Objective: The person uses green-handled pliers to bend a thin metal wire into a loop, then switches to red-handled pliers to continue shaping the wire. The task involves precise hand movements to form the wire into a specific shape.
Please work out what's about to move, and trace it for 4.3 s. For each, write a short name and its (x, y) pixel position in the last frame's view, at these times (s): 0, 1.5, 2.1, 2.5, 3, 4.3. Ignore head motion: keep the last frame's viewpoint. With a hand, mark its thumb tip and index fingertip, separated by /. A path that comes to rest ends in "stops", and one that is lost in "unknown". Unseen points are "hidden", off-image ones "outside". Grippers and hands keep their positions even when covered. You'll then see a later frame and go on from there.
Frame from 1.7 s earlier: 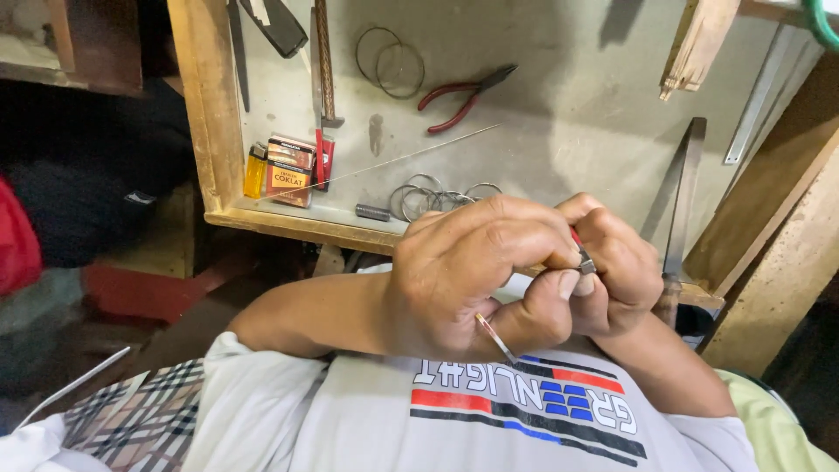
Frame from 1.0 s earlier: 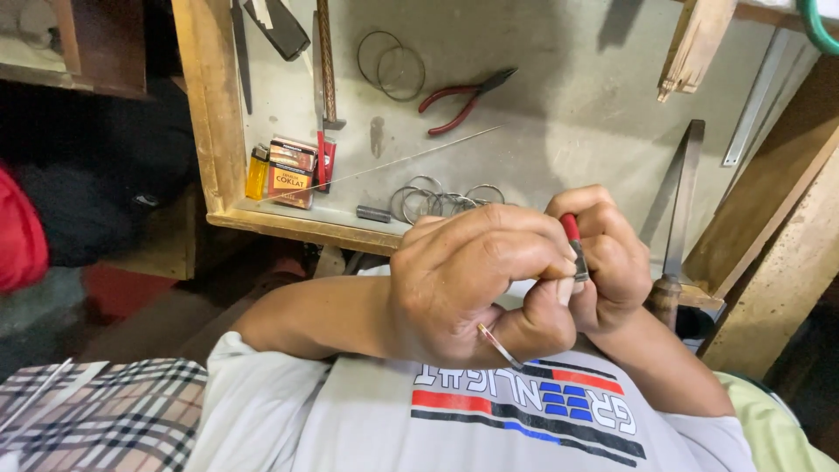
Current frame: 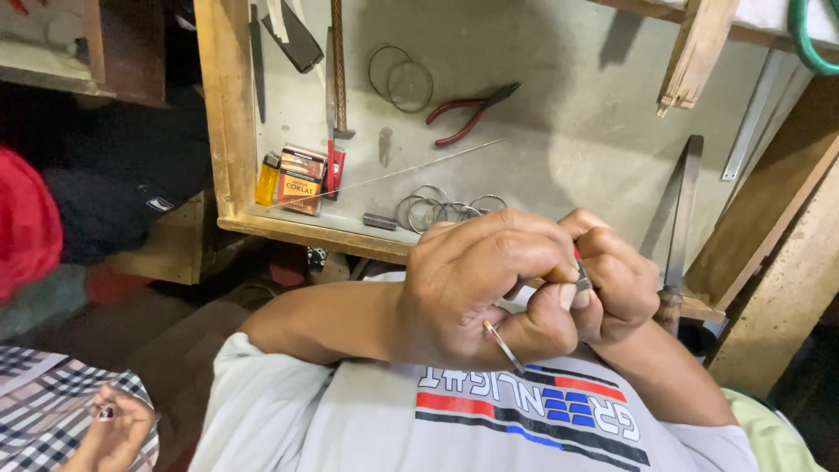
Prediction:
red-handled flat-nose pliers: (581, 271) (588, 294) (584, 294) (586, 294) (586, 310) (586, 314)
thin metal wire bangle: (503, 346) (486, 351) (482, 355) (492, 365) (516, 383) (495, 375)
left hand: (549, 278)/(558, 281) (571, 296)/(573, 282) (568, 310)/(572, 286) (577, 313)/(576, 295) (579, 334)/(590, 308) (582, 322)/(586, 304)
right hand: (581, 294)/(574, 293) (591, 311)/(592, 320) (589, 315)/(579, 325) (594, 319)/(584, 330) (600, 336)/(583, 341) (604, 332)/(588, 338)

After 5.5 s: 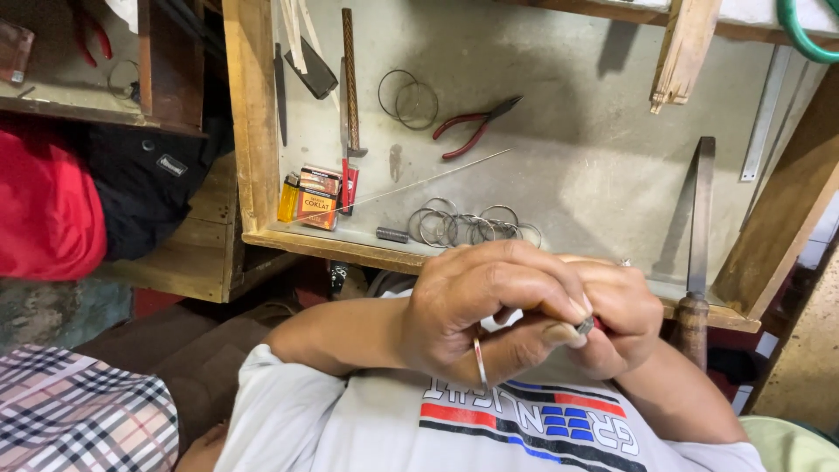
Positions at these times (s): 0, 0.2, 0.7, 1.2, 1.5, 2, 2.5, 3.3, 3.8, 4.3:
red-handled flat-nose pliers: (589, 323) (586, 303) (582, 288) (574, 271) (574, 269) (612, 235) (619, 226) (628, 250) (597, 273) (613, 275)
thin metal wire bangle: (480, 362) (485, 351) (485, 327) (470, 305) (466, 300) (496, 317) (478, 299) (473, 292) (468, 304) (485, 312)
left hand: (571, 331)/(572, 308) (566, 314)/(568, 287) (561, 301)/(567, 273) (533, 258)/(523, 246) (528, 253)/(528, 243) (547, 271)/(558, 270) (548, 273)/(557, 268) (541, 258)/(543, 252) stops
right hand: (582, 328)/(567, 323) (580, 313)/(553, 313) (571, 302)/(547, 295) (570, 290)/(572, 298) (568, 292)/(582, 296) (575, 283)/(579, 283) (572, 270)/(585, 270) (588, 275)/(588, 280) (590, 291)/(598, 289) (605, 295)/(634, 288)

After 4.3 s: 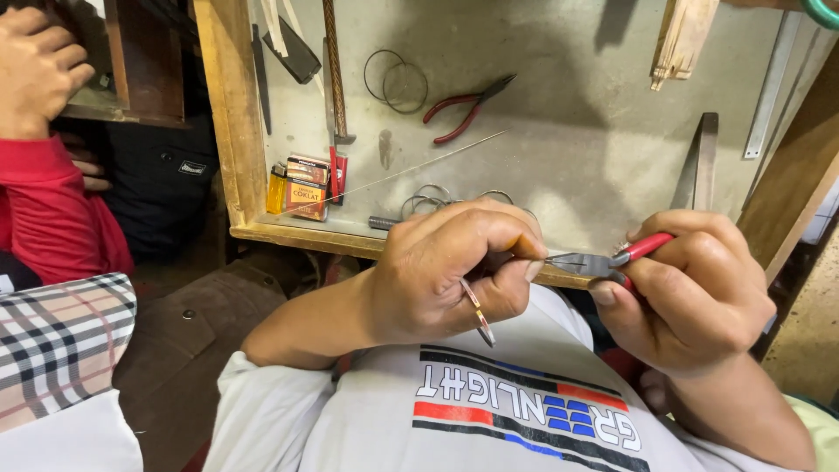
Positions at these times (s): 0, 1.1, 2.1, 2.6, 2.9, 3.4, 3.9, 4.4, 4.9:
red-handled flat-nose pliers: (611, 265) (602, 258) (580, 273) (581, 276) (583, 280) (585, 281) (584, 284) stops
thin metal wire bangle: (476, 309) (478, 310) (475, 318) (472, 324) (475, 327) (473, 329) (476, 331) stops
left hand: (528, 254)/(530, 246) (533, 256)/(539, 240) (541, 272)/(551, 255) (542, 281)/(545, 270) (543, 284)/(545, 273) (543, 286)/(549, 274) (542, 290)/(550, 276) (533, 282)/(548, 275) (527, 297)/(551, 281)
right hand: (603, 287)/(633, 278) (596, 274)/(609, 274) (583, 293)/(578, 294) (581, 293)/(582, 294) (584, 295)/(583, 294) (586, 297)/(583, 295) (582, 294)/(577, 295) (581, 296)/(578, 293) (577, 298)/(584, 303)

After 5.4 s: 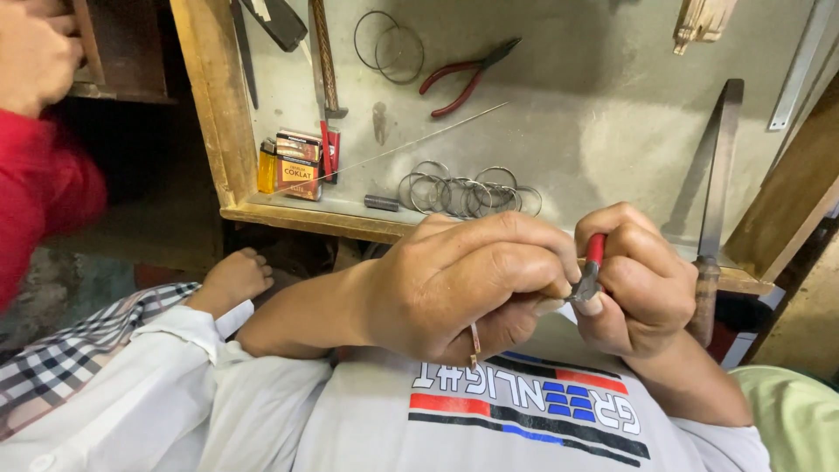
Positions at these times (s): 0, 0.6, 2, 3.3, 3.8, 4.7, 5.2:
red-handled flat-nose pliers: (590, 278) (584, 279) (587, 303) (584, 297) (576, 291) (585, 292) (592, 298)
thin metal wire bangle: (475, 342) (471, 333) (474, 339) (477, 353) (479, 361) (480, 369) (491, 357)
left hand: (535, 285)/(558, 278) (554, 291)/(562, 274) (563, 307)/(568, 289) (550, 291)/(560, 296) (545, 291)/(550, 289) (536, 288)/(552, 296) (569, 309)/(568, 288)
right hand: (587, 289)/(600, 296) (590, 292)/(605, 300) (575, 311)/(597, 315) (561, 306)/(575, 310) (558, 285)/(582, 299) (574, 291)/(605, 298) (571, 305)/(575, 309)

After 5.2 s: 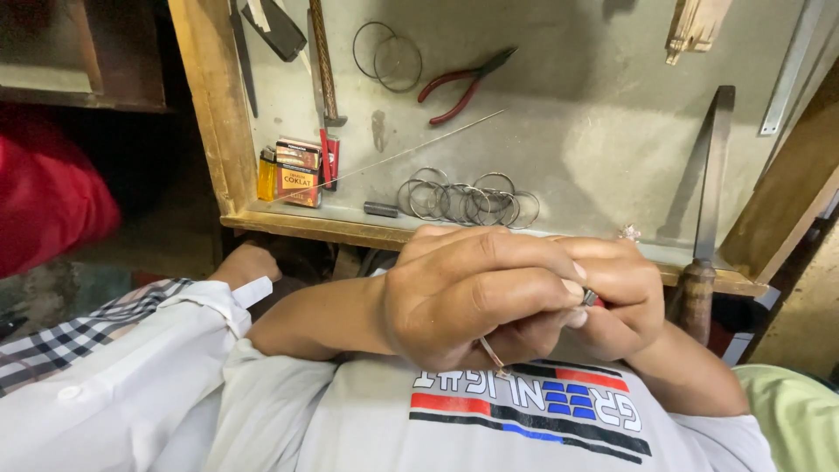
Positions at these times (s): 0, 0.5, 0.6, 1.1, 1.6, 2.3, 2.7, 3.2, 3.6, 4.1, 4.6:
red-handled flat-nose pliers: (590, 298) (582, 298) (581, 297) (579, 289) (575, 279) (582, 292) stops
thin metal wire bangle: (492, 354) (488, 353) (486, 351) (500, 354) (501, 351) (478, 333) (472, 334) (493, 344) (488, 342) (487, 341) (476, 336)
left hand: (567, 305)/(566, 285) (551, 306)/(557, 278) (551, 299)/(554, 276) (555, 303)/(546, 276) (554, 298)/(545, 268) (557, 287)/(560, 268) (559, 289)/(566, 276) (552, 313)/(559, 276) (556, 297)/(562, 271) (553, 290)/(558, 268) (557, 283)/(563, 268)
right hand: (569, 305)/(573, 310) (563, 305)/(563, 314) (561, 307)/(558, 315) (562, 300)/(577, 310) (564, 293)/(579, 301) (570, 298)/(587, 312) (574, 306)/(590, 314) (573, 304)/(583, 317) (571, 304)/(572, 315) stops

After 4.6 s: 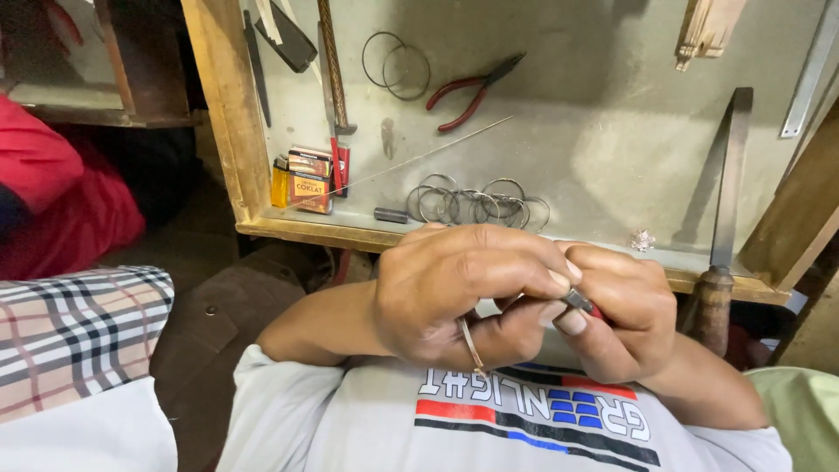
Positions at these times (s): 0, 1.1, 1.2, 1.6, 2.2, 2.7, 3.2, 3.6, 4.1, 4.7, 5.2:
red-handled flat-nose pliers: (582, 303) (597, 292) (613, 293) (649, 295) (659, 291) (651, 288) (644, 279) (624, 278) (611, 293) (608, 292) (610, 286)
thin metal wire bangle: (471, 346) (467, 363) (464, 359) (464, 352) (463, 343) (467, 328) (464, 312) (450, 305) (440, 291) (440, 289) (451, 299)
left hand: (551, 294)/(556, 280) (535, 300)/(541, 302) (534, 301)/(543, 301) (536, 293)/(545, 293) (530, 281)/(549, 288) (537, 274)/(544, 283) (538, 274)/(545, 275) (544, 291)/(564, 262) (542, 299)/(557, 284) (543, 285)/(553, 275) (546, 271)/(561, 261)
right hand: (567, 313)/(572, 319) (586, 289)/(616, 299) (606, 283)/(643, 301) (648, 267)/(703, 302) (655, 268)/(713, 301) (634, 291)/(709, 303) (630, 281)/(698, 289) (600, 284)/(675, 301) (598, 304)/(658, 311) (588, 307)/(651, 319) (592, 299)/(652, 320)

